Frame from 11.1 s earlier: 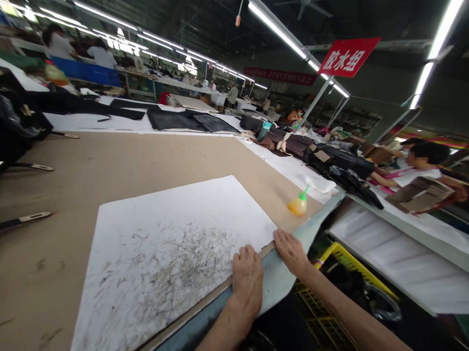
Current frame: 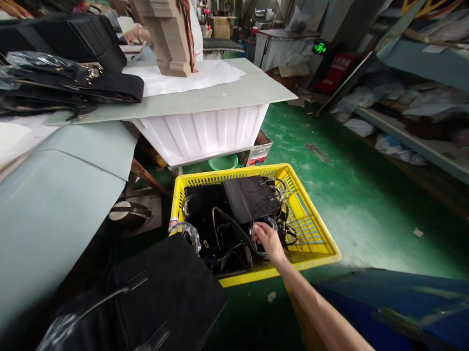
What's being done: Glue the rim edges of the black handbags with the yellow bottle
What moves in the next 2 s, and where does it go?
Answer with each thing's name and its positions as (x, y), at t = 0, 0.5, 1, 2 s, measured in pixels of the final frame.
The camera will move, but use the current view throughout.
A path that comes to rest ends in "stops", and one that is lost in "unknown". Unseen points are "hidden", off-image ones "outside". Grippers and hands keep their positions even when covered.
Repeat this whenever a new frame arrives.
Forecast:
black handbag with gold clasps: (251, 199) (241, 211) (226, 229) (209, 286)

